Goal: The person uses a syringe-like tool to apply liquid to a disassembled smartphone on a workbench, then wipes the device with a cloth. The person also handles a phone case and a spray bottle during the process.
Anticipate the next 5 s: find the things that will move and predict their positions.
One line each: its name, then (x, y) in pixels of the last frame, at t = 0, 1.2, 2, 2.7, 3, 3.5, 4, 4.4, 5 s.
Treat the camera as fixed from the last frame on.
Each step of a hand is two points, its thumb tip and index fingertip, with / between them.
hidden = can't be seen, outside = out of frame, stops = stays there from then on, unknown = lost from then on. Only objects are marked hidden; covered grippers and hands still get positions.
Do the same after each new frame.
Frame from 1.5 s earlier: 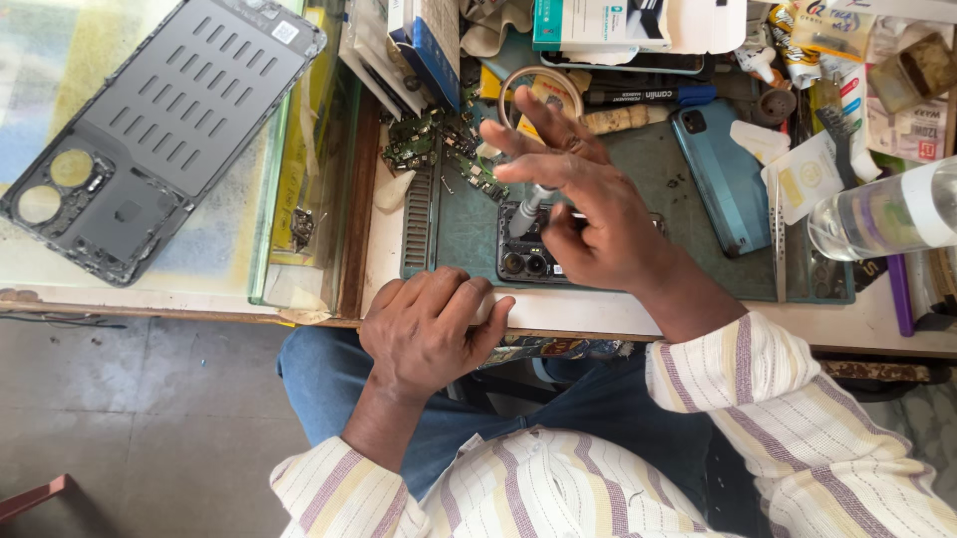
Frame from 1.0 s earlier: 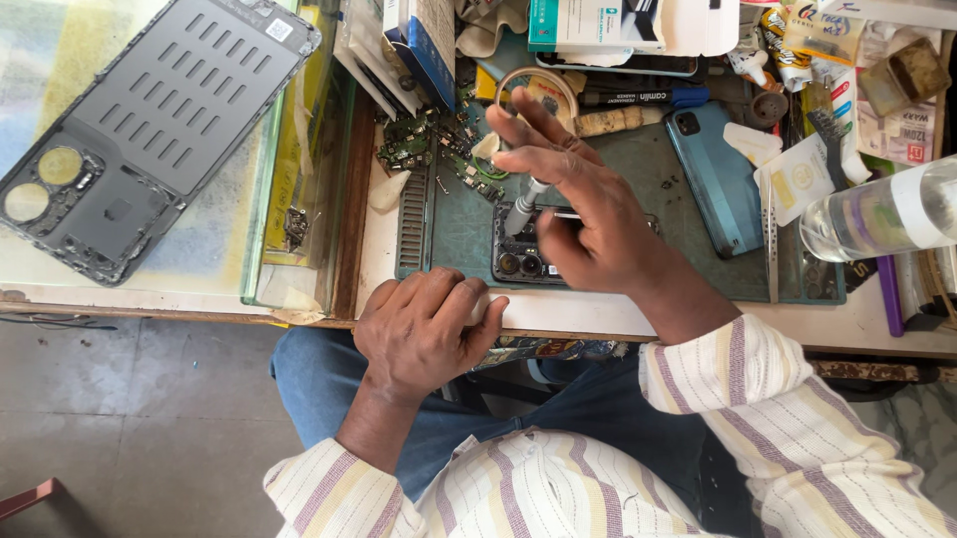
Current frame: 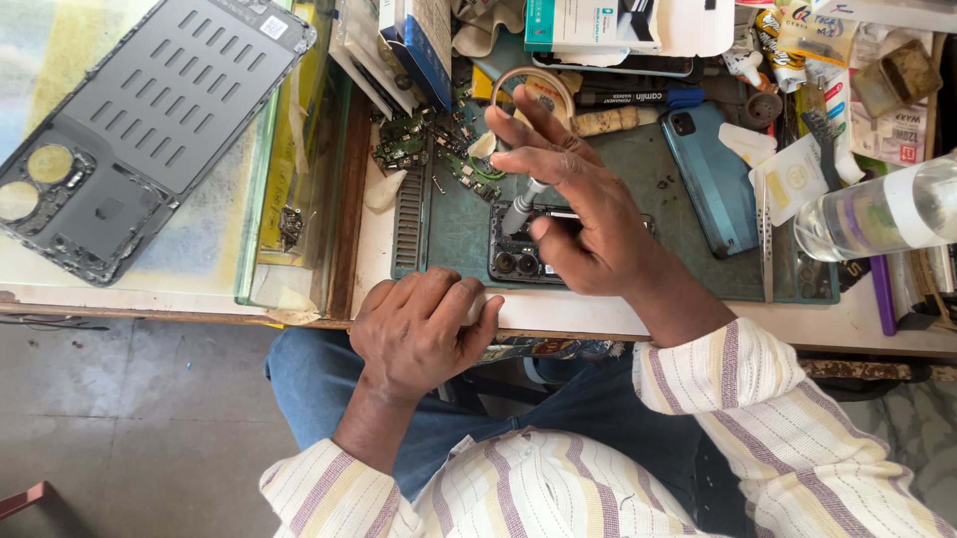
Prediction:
silver precision screwdriver: (523, 202) (527, 204) (667, 109) (710, 102) (658, 110) (529, 168) (528, 173) (525, 162) (533, 153)
right hand: (539, 211)/(496, 163) (518, 219)/(508, 160) (639, 120)/(655, 94) (691, 87)/(704, 93) (625, 125)/(643, 102) (506, 190)/(514, 128) (497, 204)/(512, 144) (498, 190)/(498, 122) (524, 173)/(509, 110)

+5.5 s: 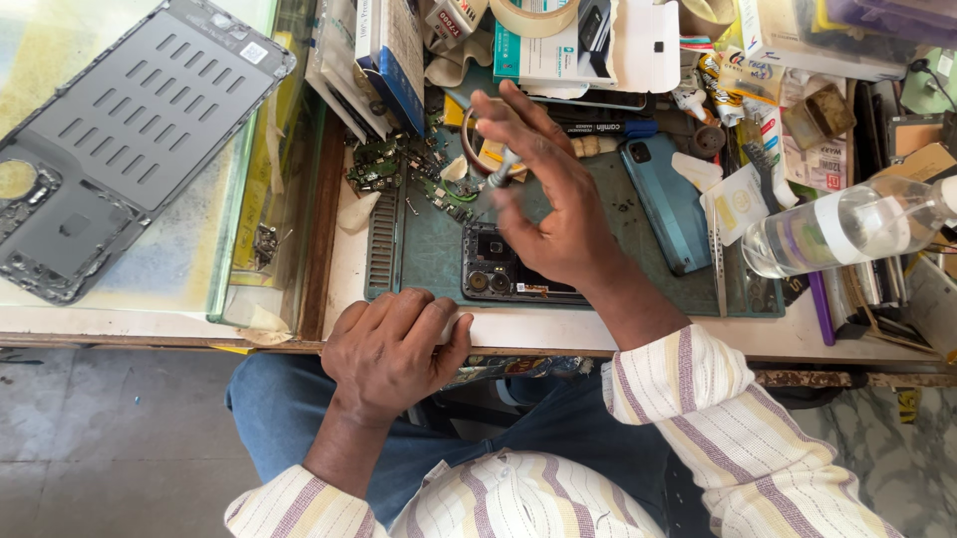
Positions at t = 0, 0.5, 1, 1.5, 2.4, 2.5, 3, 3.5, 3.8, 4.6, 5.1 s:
silver precision screwdriver: (499, 175) (498, 173) (501, 184) (500, 185) (543, 151) (572, 139) (686, 148) (659, 139) (514, 169) (502, 190) (509, 181)
right hand: (504, 191)/(482, 131) (501, 194)/(483, 133) (533, 189)/(482, 142) (531, 186)/(479, 139) (528, 181)/(568, 90) (553, 156)/(569, 108) (664, 151)/(680, 136) (627, 149)/(652, 130) (490, 197)/(507, 119) (481, 209)/(479, 165) (500, 192)/(495, 142)

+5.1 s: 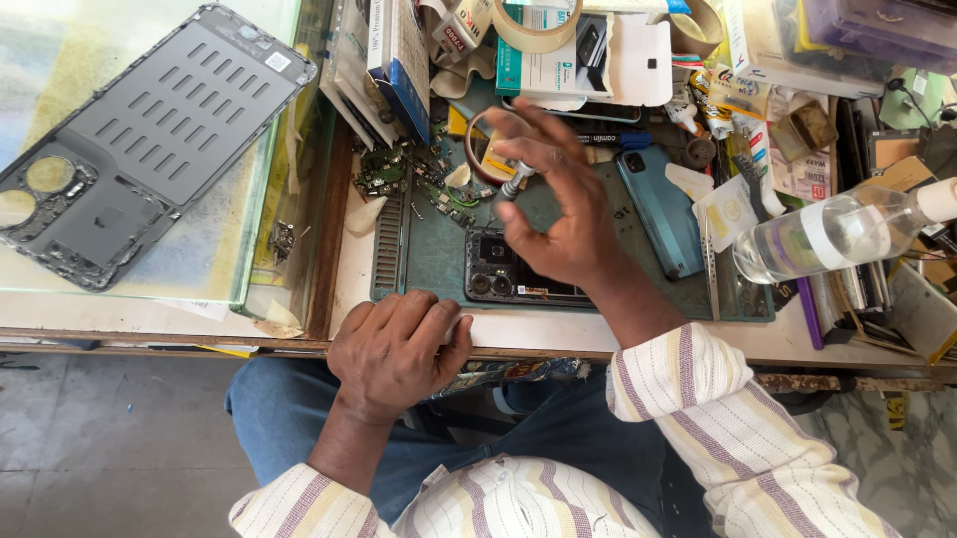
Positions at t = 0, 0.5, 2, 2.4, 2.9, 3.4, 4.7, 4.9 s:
silver precision screwdriver: (511, 187) (516, 182) (515, 186) (513, 190) (510, 190) (511, 188) (682, 164) (625, 171)
right hand: (503, 198)/(499, 150) (505, 198)/(504, 146) (514, 195)/(502, 152) (543, 193)/(502, 155) (536, 197)/(493, 152) (497, 209)/(502, 140) (657, 168)/(668, 155) (598, 185)/(631, 135)

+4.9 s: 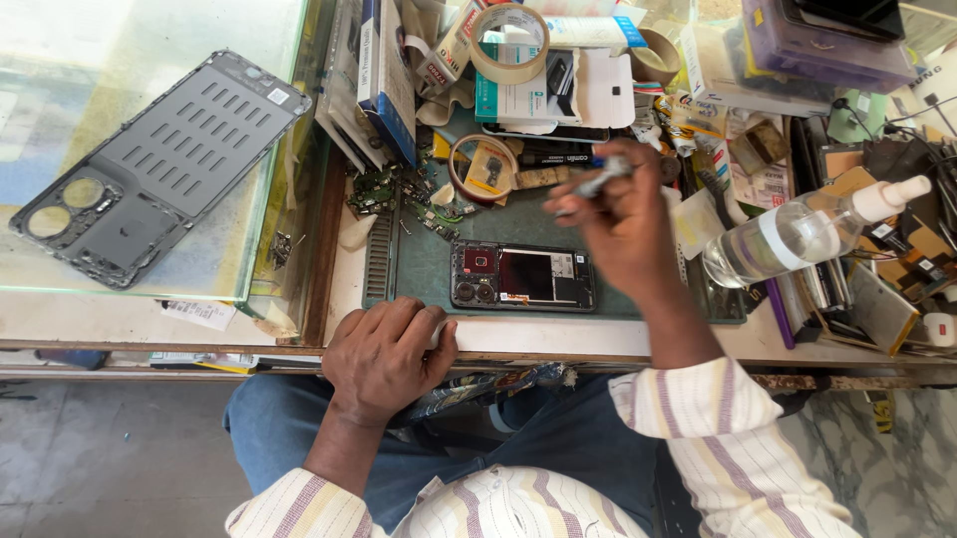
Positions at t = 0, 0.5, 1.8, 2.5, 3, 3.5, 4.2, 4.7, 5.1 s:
silver precision screwdriver: (594, 185) (486, 218) (488, 210) (489, 209) (490, 212) (490, 212) (495, 207) (492, 212) (481, 218)
right hand: (570, 199)/(597, 153) (465, 238)/(477, 184) (480, 223)/(470, 178) (507, 231)/(474, 178) (511, 218)/(474, 176) (510, 220)/(476, 172) (491, 225)/(482, 175) (491, 232)/(482, 177) (485, 225)/(464, 175)

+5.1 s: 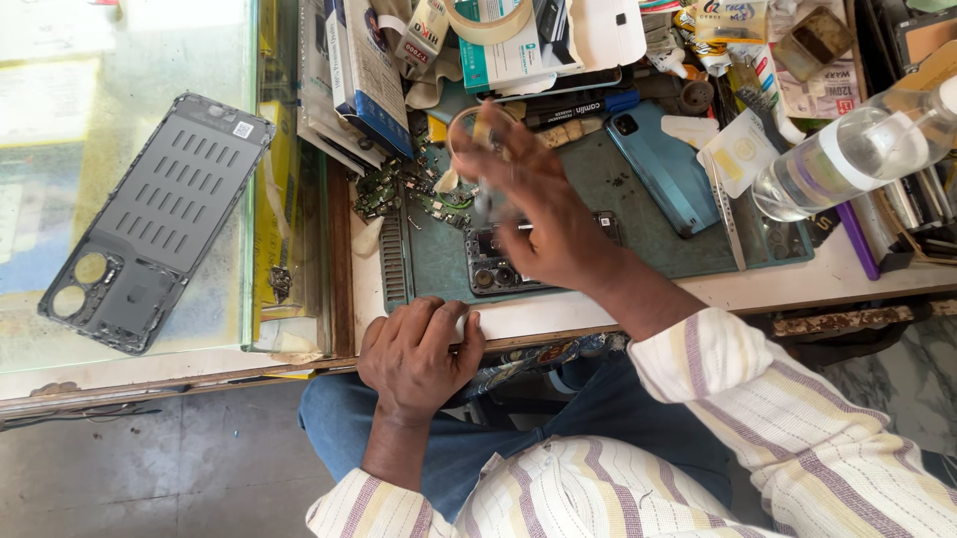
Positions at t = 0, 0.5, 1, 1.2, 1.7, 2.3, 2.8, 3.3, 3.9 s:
silver precision screwdriver: (484, 202) (488, 198) (491, 191) (497, 192) (495, 193) (604, 122) (665, 125) (670, 126) (566, 181)
right hand: (493, 207)/(455, 163) (482, 219)/(468, 164) (483, 214)/(474, 138) (497, 215)/(485, 138) (493, 216)/(478, 147) (582, 142)/(597, 108) (648, 128)/(664, 110) (652, 128)/(669, 112) (546, 201)/(576, 123)

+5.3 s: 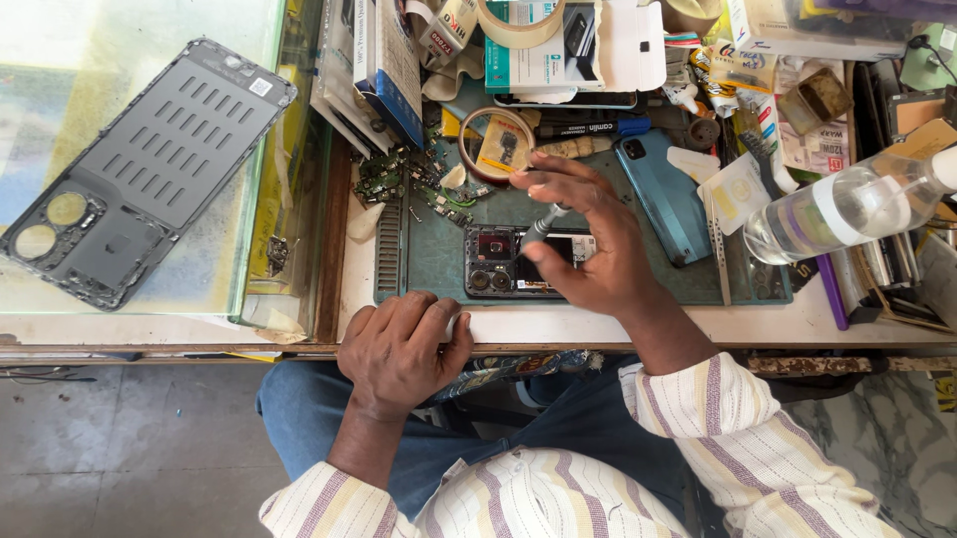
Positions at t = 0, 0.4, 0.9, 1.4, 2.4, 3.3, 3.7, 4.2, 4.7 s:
left hand: (459, 308)/(448, 306) (462, 308)/(450, 309) (461, 309)/(450, 307) (461, 307)/(449, 307) (461, 307)/(449, 308) (494, 325)/(462, 267) (510, 329)/(468, 265) (528, 313)/(497, 262) (524, 312)/(497, 260)
right hand: (525, 242)/(534, 194) (530, 233)/(535, 193) (525, 254)/(529, 204) (538, 236)/(532, 192) (522, 247)/(533, 178) (535, 243)/(540, 172) (534, 242)/(537, 173) (539, 236)/(551, 163) (537, 236)/(550, 164)

